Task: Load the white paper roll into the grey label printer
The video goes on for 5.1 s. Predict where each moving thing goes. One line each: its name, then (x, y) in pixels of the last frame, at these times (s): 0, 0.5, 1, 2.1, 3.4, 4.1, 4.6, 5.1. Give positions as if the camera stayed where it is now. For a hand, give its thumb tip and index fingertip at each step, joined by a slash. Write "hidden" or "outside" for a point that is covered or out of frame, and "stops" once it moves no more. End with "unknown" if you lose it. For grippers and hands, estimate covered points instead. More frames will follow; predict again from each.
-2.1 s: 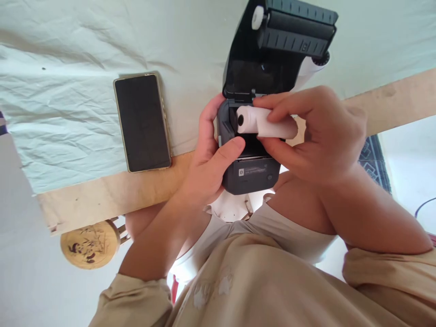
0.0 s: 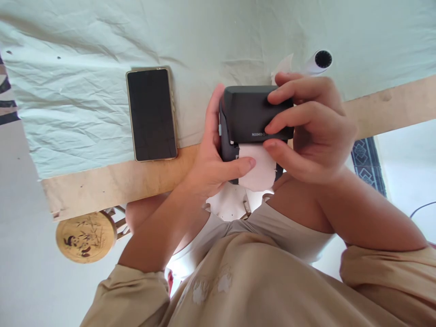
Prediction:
grey label printer: (251, 132) (253, 133) (254, 133) (254, 134) (249, 132) (232, 116) (232, 119) (233, 121)
thick white paper roll: (257, 163) (256, 167) (255, 165) (254, 165) (310, 101) (276, 100) stops
thin white paper roll with wide black core: (317, 64) (317, 64) (317, 64) (317, 64) (317, 64) (317, 64) (306, 67) (309, 67)
left hand: (264, 151)/(219, 87) (239, 125)/(225, 82) unknown
right hand: (268, 141)/(268, 135) (272, 140)/(274, 79) (271, 139)/(273, 79) (267, 151)/(272, 77) (305, 129)/(315, 81) (263, 120)/(267, 95) (292, 100)/(301, 49) (292, 92)/(317, 25)

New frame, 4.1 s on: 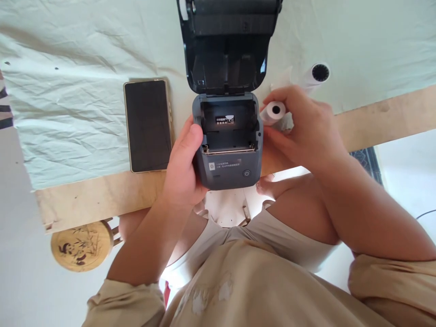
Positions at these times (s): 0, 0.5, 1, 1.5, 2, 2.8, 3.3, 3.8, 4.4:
grey label printer: (228, 132) (228, 134) (229, 137) (229, 139) (232, 138) (228, 141) (224, 138) (231, 140) (227, 145)
thin white paper roll with wide black core: (314, 77) (304, 81) (307, 81) (324, 71) (330, 61) (231, 137) (228, 145) (235, 151) (235, 179)
left hand: (200, 117)/(220, 112) (198, 117)/(218, 116) (201, 119)/(220, 120) (204, 122)/(222, 119) (207, 122)/(224, 120) (206, 125)/(222, 119) (223, 146)/(210, 111) (238, 159)/(209, 102) (224, 150)/(205, 108)
right hand: (261, 132)/(264, 109) (290, 111)/(297, 63) (290, 104)/(313, 41) (311, 77)/(327, 47) (330, 70)/(339, 35) (244, 144)/(244, 149) (241, 159)/(237, 148) unknown

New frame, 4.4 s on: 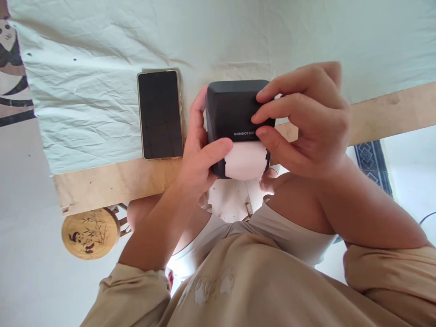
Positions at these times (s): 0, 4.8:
grey label printer: (239, 125) (245, 133)
thin white paper roll with wide black core: (245, 160) (249, 136)
left hand: (238, 128)/(219, 90) (228, 118)/(238, 125)

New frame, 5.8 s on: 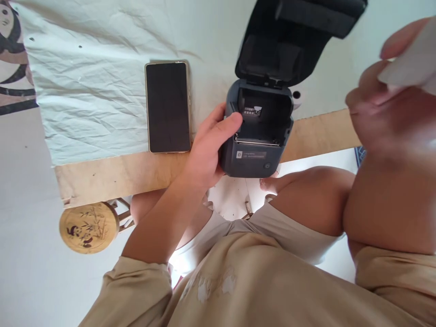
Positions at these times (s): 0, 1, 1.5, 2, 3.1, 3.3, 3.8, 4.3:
grey label printer: (258, 121) (251, 117) (251, 117) (255, 120) (267, 123) (267, 119) (260, 121) (263, 126)
thick white paper roll: (296, 98) (293, 98) (287, 102) (278, 107) (270, 137) (268, 139) (265, 151) (260, 168)
thin white paper roll with wide black core: (412, 65) (345, 61) stops
left hand: (241, 106)/(249, 110) (224, 103)/(252, 103) (224, 101)/(251, 107) (248, 107)/(251, 105) (272, 147)/(247, 84) (268, 144)/(245, 80) (254, 162)/(240, 82) (249, 126)/(254, 109)
right hand: outside/(384, 58) (284, 121)/(282, 84) unknown

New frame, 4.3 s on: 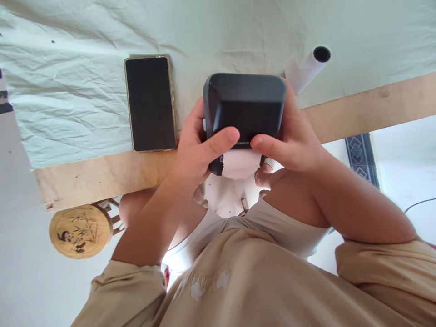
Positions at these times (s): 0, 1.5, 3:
grey label printer: (243, 120) (240, 115) (248, 112)
thick white paper roll: (240, 163) (247, 149) (250, 118)
left hand: (226, 120)/(232, 102) (201, 99)/(231, 94) (229, 100)/(241, 105)
right hand: (252, 142)/(251, 86) (255, 125)/(269, 67) (277, 76)/(252, 84)

